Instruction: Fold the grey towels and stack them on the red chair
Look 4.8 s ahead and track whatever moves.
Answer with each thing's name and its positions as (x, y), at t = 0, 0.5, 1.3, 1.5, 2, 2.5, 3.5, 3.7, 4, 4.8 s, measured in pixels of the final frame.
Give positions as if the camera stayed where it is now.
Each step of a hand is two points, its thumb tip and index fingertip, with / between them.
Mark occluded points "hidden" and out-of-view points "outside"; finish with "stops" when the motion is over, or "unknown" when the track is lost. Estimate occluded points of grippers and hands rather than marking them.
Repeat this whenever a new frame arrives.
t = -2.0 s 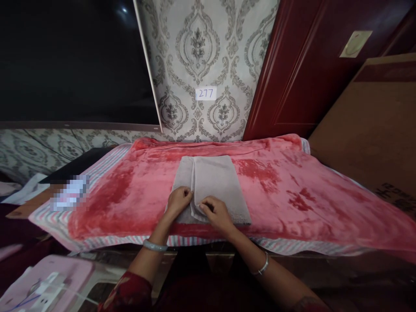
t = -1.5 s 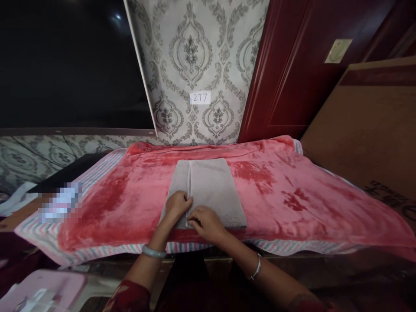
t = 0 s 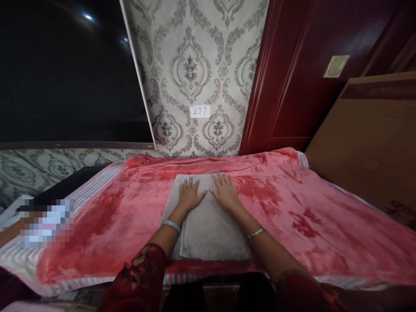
left hand: (205, 192)/(197, 182) (194, 186)/(191, 180) (199, 186)/(198, 177) (214, 207)/(209, 190) (213, 216)/(209, 197) (188, 240)/(193, 223) (204, 266)/(208, 229) (203, 260)/(204, 231) (190, 257)/(196, 239) (178, 252)/(189, 240)
right hand: (211, 192)/(212, 180) (210, 196)/(212, 185) (208, 193)/(210, 183) (209, 189)/(210, 181) (208, 186)/(210, 178) (208, 185)/(211, 177) (189, 183)/(190, 176) (192, 181)/(191, 176) (194, 178)/(193, 177) (193, 177)/(192, 178)

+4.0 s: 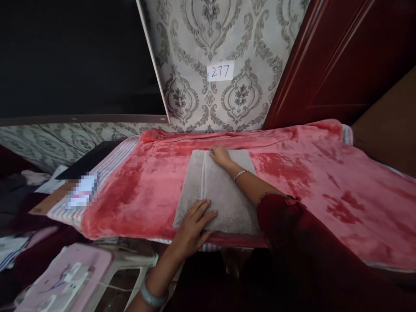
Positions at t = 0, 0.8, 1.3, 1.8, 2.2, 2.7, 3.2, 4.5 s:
left hand: (210, 228)/(217, 213) (198, 223)/(210, 214) (217, 215)/(225, 204) (229, 218)/(234, 199) (227, 217)/(233, 199) (223, 182)/(223, 168) (220, 161)/(215, 152) (218, 178)/(219, 166)
right hand: (210, 153)/(209, 151) (209, 151)/(207, 153) (221, 167)/(217, 155) (215, 167)/(213, 158) (215, 164)/(215, 155) (217, 186)/(217, 172) (215, 193)/(215, 177) (216, 208)/(215, 191)

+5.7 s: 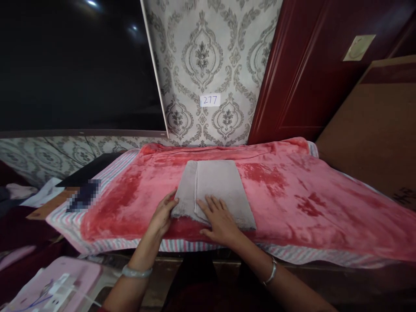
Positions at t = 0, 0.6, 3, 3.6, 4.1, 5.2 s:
folded grey towel: (213, 192) (212, 186) (221, 193) stops
right hand: (201, 231)/(197, 200) (216, 204)/(202, 188) (249, 183)/(251, 184) (237, 178)/(238, 167) unknown

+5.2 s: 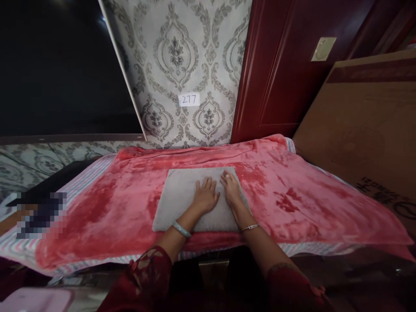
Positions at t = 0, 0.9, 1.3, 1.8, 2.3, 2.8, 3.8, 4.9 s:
left hand: (219, 193)/(216, 182) (179, 180)/(175, 174) (215, 213)/(214, 198) (187, 212)/(183, 199) (172, 213)/(173, 202) (202, 222)/(204, 207) (168, 216)/(170, 208) (178, 185)/(174, 176)
right hand: (226, 174)/(223, 171) (225, 174)/(221, 173) (226, 175)/(221, 174) (218, 195)/(216, 187) (220, 203)/(217, 193) (229, 212)/(223, 202) (230, 213)/(224, 202) (216, 191)/(214, 182)

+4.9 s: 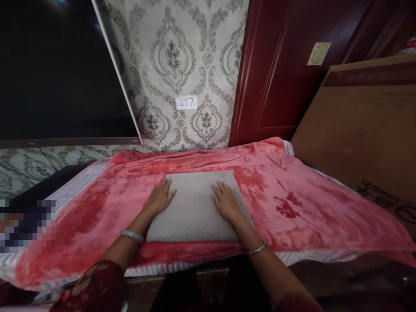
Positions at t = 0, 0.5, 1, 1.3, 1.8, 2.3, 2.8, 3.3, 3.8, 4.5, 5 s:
left hand: (175, 191)/(171, 181) (172, 190)/(169, 182) (179, 185)/(175, 177) (203, 180)/(203, 171) (191, 180)/(189, 173) (169, 193)/(166, 184) (190, 222)/(190, 205) (161, 224)/(159, 211) (163, 211)/(158, 200) (161, 211)/(154, 198) (159, 205)/(155, 194)
right hand: (214, 196)/(212, 186) (214, 191)/(212, 182) (211, 182)/(212, 175) (211, 181)/(212, 174) (212, 182)/(213, 174) (212, 182)/(213, 175) (207, 197)/(206, 186) (207, 199)/(207, 188) (207, 199)/(207, 188) (198, 235)/(193, 243) (210, 218)/(206, 216)

